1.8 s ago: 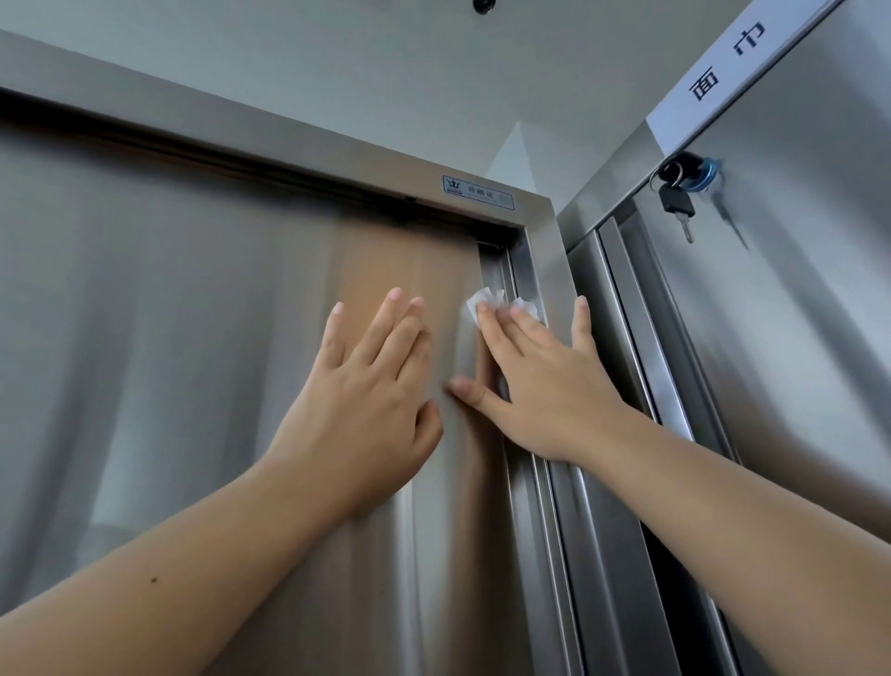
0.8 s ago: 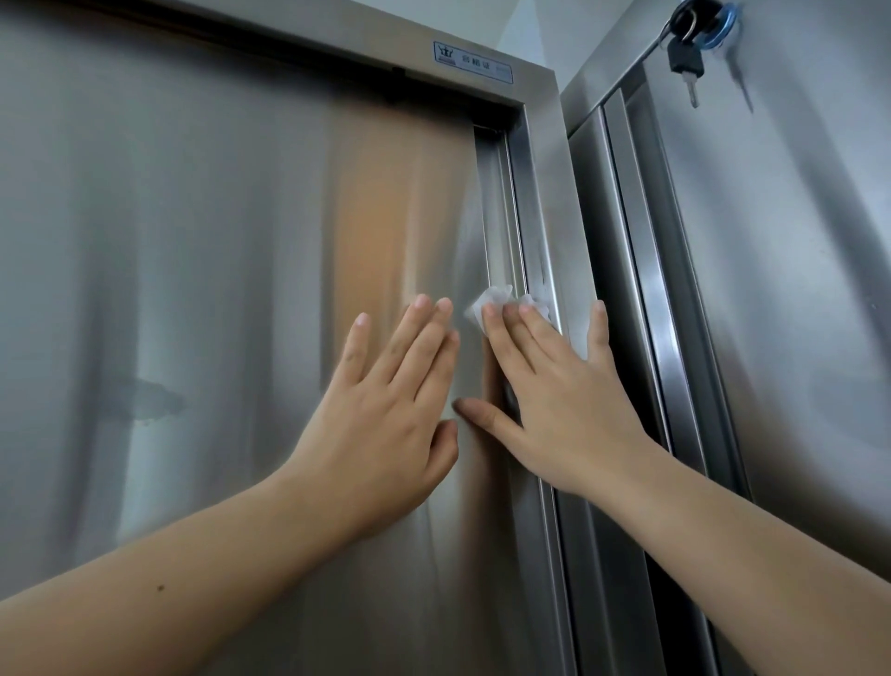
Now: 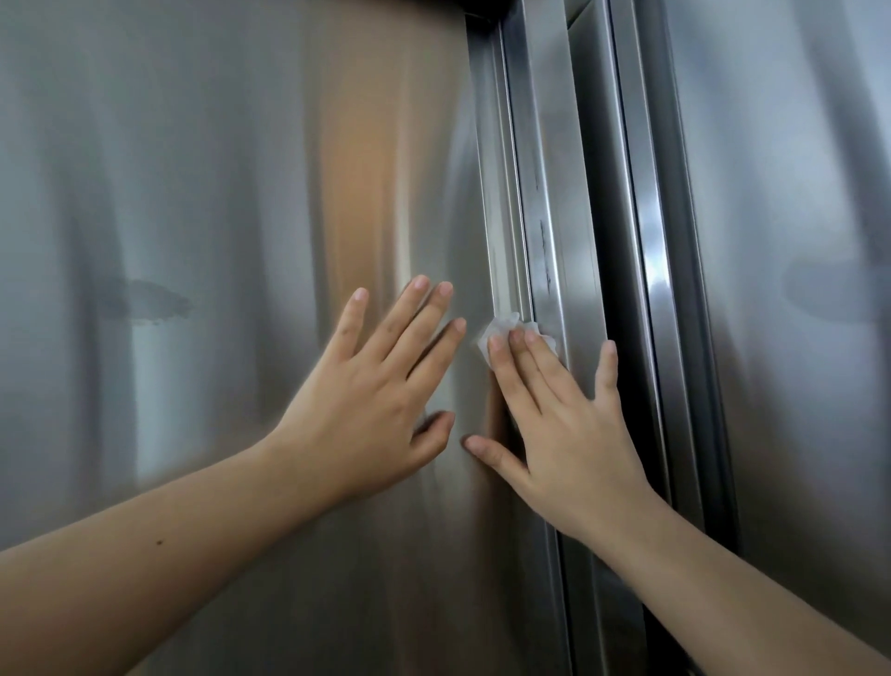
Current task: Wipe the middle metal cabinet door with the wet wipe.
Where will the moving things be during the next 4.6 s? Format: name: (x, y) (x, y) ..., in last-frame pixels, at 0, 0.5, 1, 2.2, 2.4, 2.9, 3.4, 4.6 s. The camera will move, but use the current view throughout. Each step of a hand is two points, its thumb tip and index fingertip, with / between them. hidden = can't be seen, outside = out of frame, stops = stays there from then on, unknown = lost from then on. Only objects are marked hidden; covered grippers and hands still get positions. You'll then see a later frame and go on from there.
white wet wipe: (515, 339) (523, 395) (520, 386) (535, 414) (536, 420) (521, 442) (528, 479) (531, 544)
left hand: (449, 402)/(446, 313) (445, 447)/(451, 359) (447, 449)/(453, 360) (445, 448)/(455, 359) (444, 448)/(452, 359) (444, 448)/(454, 362) (447, 451)/(454, 362) (467, 604)/(491, 512)
right hand: (473, 425)/(507, 344) (480, 486)/(512, 395) (475, 477)/(509, 388) (476, 502)/(527, 436) (478, 503)/(522, 436) (475, 537)/(506, 442) (480, 587)/(517, 486) (486, 669)/(515, 549)

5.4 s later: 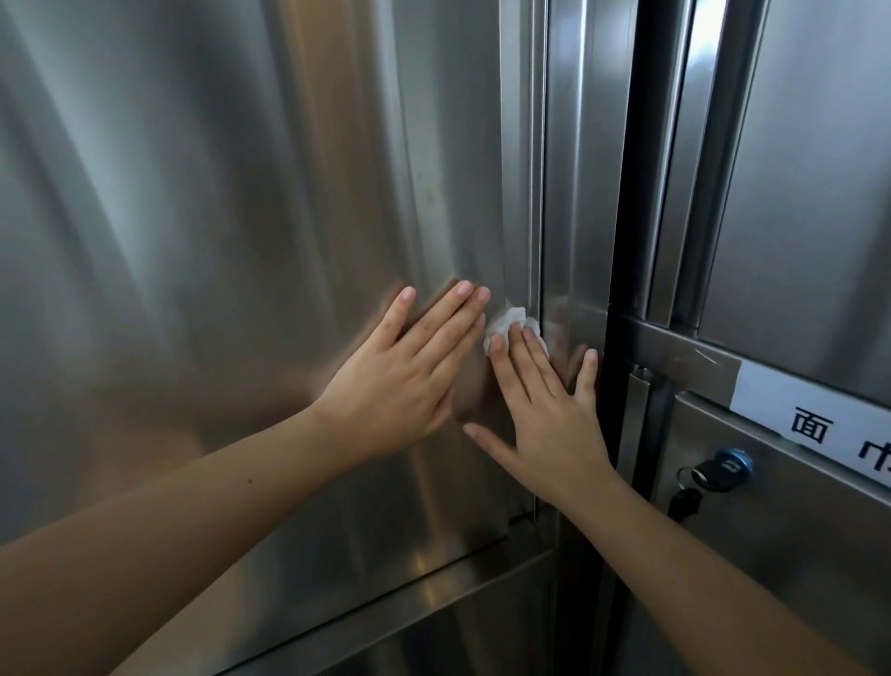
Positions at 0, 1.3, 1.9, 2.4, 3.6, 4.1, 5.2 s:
white wet wipe: (514, 330) (511, 407) (511, 439) (513, 441) (519, 540) stops
left hand: (455, 370)/(479, 299) (456, 385)/(485, 320) (454, 427)/(478, 362) (467, 516)/(468, 446) (469, 611)/(465, 542) (466, 611)/(461, 548) (482, 624)/(485, 574)
right hand: (471, 413)/(502, 335) (477, 486)/(501, 414) (483, 516)/(503, 447) (477, 515)/(498, 445) (483, 611)/(507, 545) (499, 635)/(508, 552) (492, 602)/(510, 546)

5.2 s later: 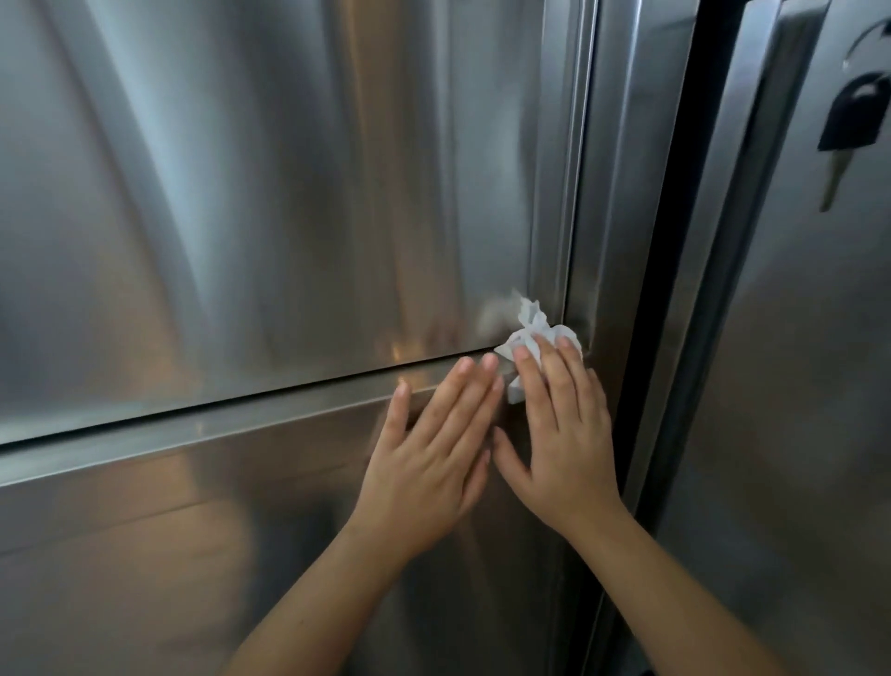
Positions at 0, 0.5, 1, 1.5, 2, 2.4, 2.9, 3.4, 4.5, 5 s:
white wet wipe: (537, 342) (573, 412) (568, 445) (572, 436) (576, 444) (564, 454) (564, 468) (583, 467) (572, 463) (574, 472)
left hand: (481, 434)/(489, 369) (488, 469)/(481, 399) (486, 487)/(482, 418) (502, 480)/(504, 414) (505, 480)/(506, 414) (530, 481)/(542, 419) (533, 479)/(534, 421) (505, 480)/(511, 419) stops
right hand: (496, 412)/(527, 342) (518, 479)/(551, 411) (516, 487)/(547, 429) (516, 499)/(542, 431) (518, 492)/(544, 427) (531, 512)/(531, 440) (546, 513)/(586, 449) (518, 502)/(548, 425) (506, 501)/(550, 436) (508, 510)/(549, 445)

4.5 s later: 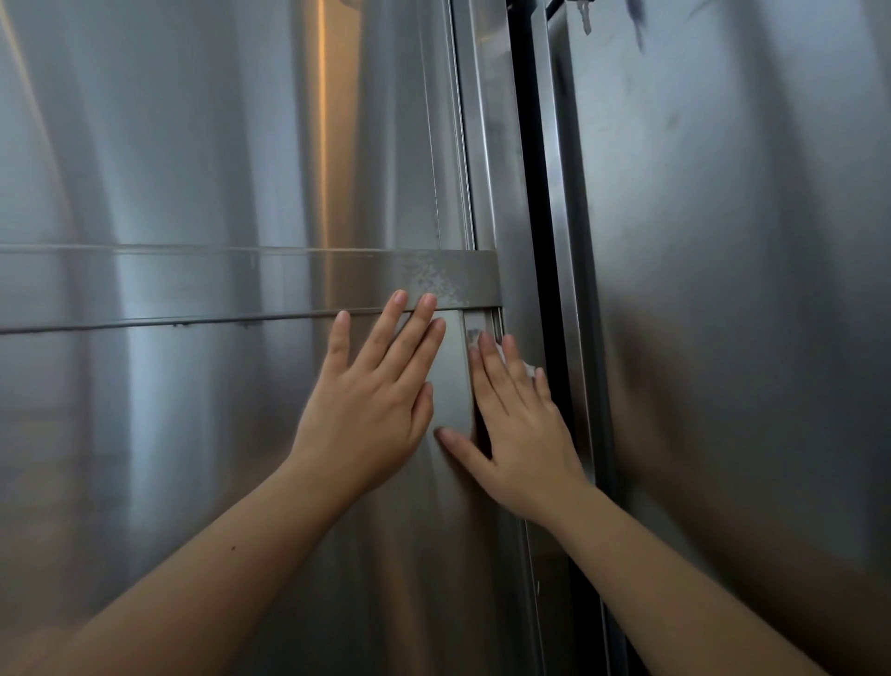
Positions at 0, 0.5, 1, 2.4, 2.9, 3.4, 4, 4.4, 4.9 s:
white wet wipe: (503, 358) (507, 371) (509, 413) (519, 467) (518, 491) (527, 543) (533, 585) (538, 645) outside
left hand: (427, 379)/(429, 316) (427, 379)/(429, 316) (430, 406)/(433, 344) (442, 470)/(446, 399) (462, 529)/(472, 455) (472, 590)/(480, 505) (470, 657)/(476, 563) outside/(469, 609) outside/(475, 634)
right hand: (440, 419)/(477, 337) (444, 434)/(479, 351) (449, 482)/(483, 399) (455, 532)/(486, 445) (459, 569)/(491, 474) (465, 623)/(498, 523) (469, 670)/(502, 562) outside/(510, 617) outside

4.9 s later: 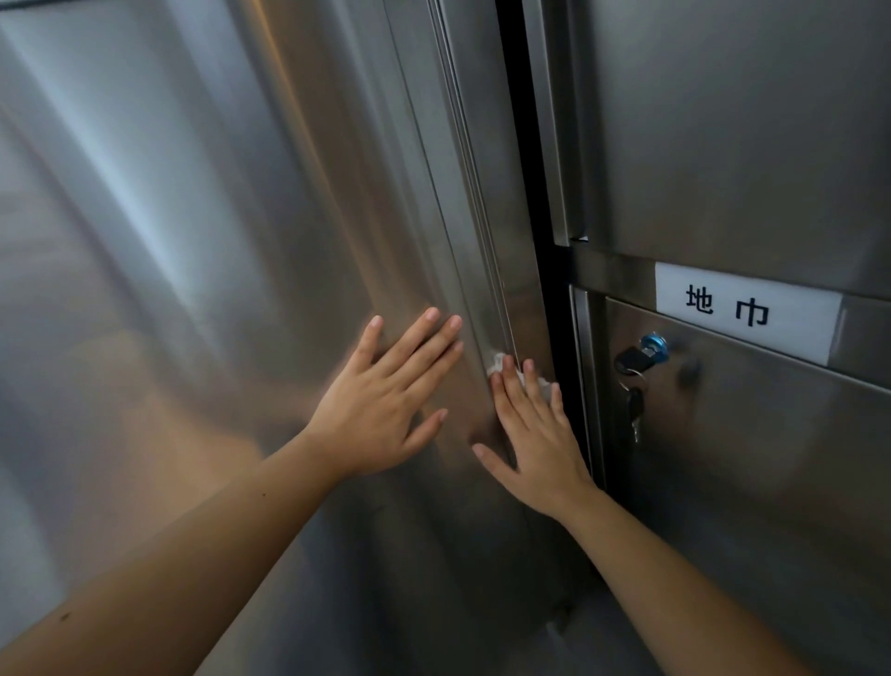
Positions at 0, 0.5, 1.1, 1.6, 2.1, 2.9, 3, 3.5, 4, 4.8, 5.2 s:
white wet wipe: (519, 376) (521, 384) (525, 409) (533, 430) (535, 458) (546, 509) (548, 516) (550, 519) (547, 507) (549, 514) (558, 558)
left hand: (445, 401)/(453, 336) (463, 412)/(467, 346) (476, 426)/(480, 358) (493, 459)/(499, 391) (496, 478)/(496, 410) (494, 508)/(499, 447) (497, 514)/(501, 453) (501, 512)/(507, 452) (500, 507)/(508, 455) (500, 505)/(509, 455) (499, 517)/(514, 471)
right hand: (476, 441)/(497, 371) (474, 441)/(498, 371) (484, 464)/(505, 398) (492, 482)/(509, 420) (499, 507)/(517, 446) (513, 556)/(528, 500) (513, 559)/(528, 505) (519, 569)/(530, 508) (514, 553)/(529, 496) (515, 559)/(530, 504) (531, 604)/(539, 549)

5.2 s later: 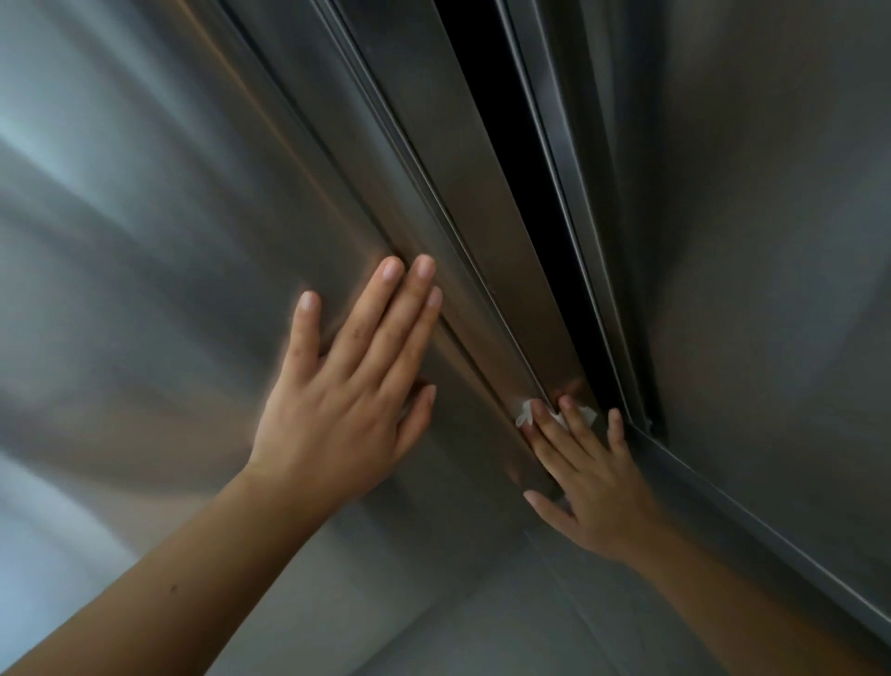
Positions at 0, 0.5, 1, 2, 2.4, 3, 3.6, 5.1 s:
white wet wipe: (554, 415) (565, 432) (567, 438) (556, 416) (563, 429) (562, 420) (565, 419) (583, 448)
left hand: (420, 367)/(419, 275) (439, 407)/(446, 322) (462, 448)/(480, 369) (465, 447)/(481, 372) (466, 447)/(480, 370) (466, 448)/(479, 372) (471, 460)/(477, 378) (471, 487)/(468, 397)
right hand: (523, 485)/(524, 410) (527, 495)/(535, 427) (534, 501)/(542, 432) (512, 481)/(529, 406) (521, 496)/(538, 425) (527, 487)/(529, 417) (527, 489)/(529, 415) (541, 495)/(541, 418)

